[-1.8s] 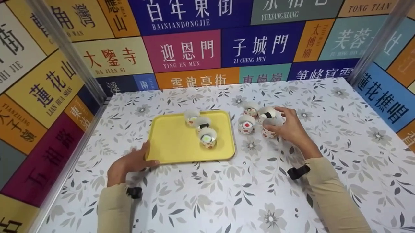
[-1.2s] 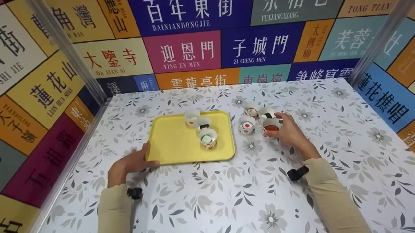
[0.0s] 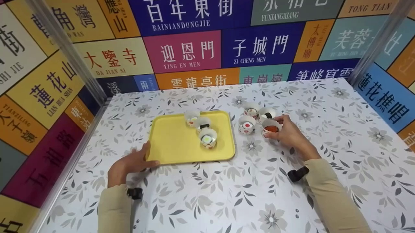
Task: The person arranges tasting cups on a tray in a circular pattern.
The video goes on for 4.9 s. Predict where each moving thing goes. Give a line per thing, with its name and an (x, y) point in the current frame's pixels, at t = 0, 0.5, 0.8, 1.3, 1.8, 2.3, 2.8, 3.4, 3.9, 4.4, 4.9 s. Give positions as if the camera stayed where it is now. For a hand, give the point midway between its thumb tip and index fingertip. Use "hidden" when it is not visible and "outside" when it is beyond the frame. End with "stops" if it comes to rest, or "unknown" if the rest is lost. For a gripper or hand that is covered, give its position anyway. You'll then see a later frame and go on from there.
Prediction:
paper cup with orange roe sushi: (271, 128) (271, 127) (270, 126) (267, 124) (258, 126) (245, 134) (227, 145) (208, 151) (197, 150) stops
right hand: (274, 124) (274, 122) (273, 121) (269, 120) (260, 122) (247, 129) (229, 141) (210, 147) (200, 146) stops

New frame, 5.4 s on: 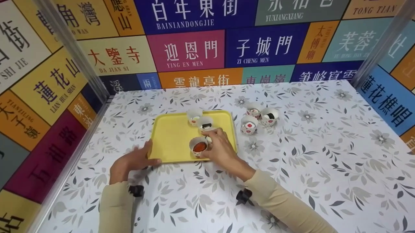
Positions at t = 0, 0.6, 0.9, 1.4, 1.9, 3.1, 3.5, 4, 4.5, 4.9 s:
right hand: (205, 140) (220, 136) (234, 128) (255, 117) (269, 107) (275, 109) (276, 110) (275, 111) (275, 109) (274, 107)

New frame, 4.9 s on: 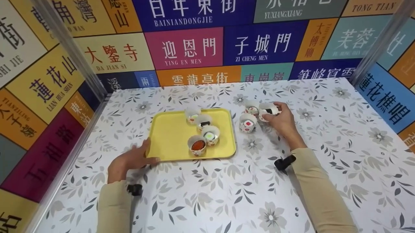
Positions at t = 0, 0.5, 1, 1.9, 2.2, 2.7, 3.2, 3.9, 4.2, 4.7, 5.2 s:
paper cup with seaweed-banded white sushi: (268, 111) (264, 109) (254, 110) (227, 123) (215, 124) (199, 125) (184, 128) (179, 137) (178, 139) stops
right hand: (272, 105) (268, 102) (258, 104) (229, 117) (217, 119) (201, 122) (186, 125) (181, 132) (181, 135) (183, 135) (184, 130)

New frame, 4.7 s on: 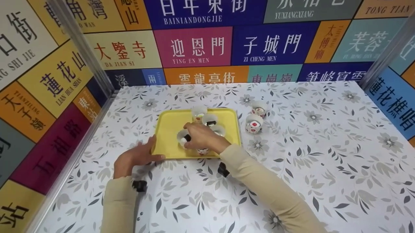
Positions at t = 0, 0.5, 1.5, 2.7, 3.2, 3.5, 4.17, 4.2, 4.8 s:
right hand: (189, 134) (190, 129) (230, 111) (257, 114) (258, 116) (257, 116) (258, 118) (258, 118) (255, 116)

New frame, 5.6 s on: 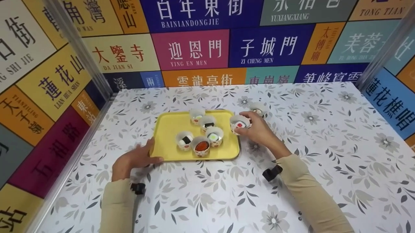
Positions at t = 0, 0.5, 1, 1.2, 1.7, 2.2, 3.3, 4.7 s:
paper cup with red-centered sushi roll: (240, 124) (226, 119) (205, 117) (196, 118) (184, 118) (182, 121) (179, 129) (178, 129)
right hand: (242, 118) (227, 113) (206, 111) (198, 113) (186, 113) (185, 116) (184, 121) (205, 105)

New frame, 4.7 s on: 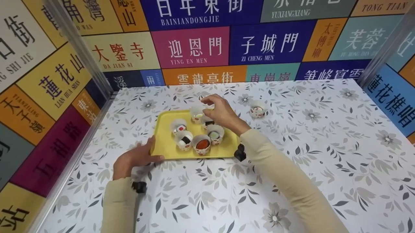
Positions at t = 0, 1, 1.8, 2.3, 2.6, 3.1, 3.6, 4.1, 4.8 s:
paper cup with pale sushi: (258, 109) (258, 109) (258, 109) (258, 107) (257, 107) (253, 105) (239, 102) (224, 99) (198, 99)
right hand: (206, 103) (250, 99) (264, 102) (262, 103) (262, 103) (257, 101) (243, 98) (228, 96) (202, 97)

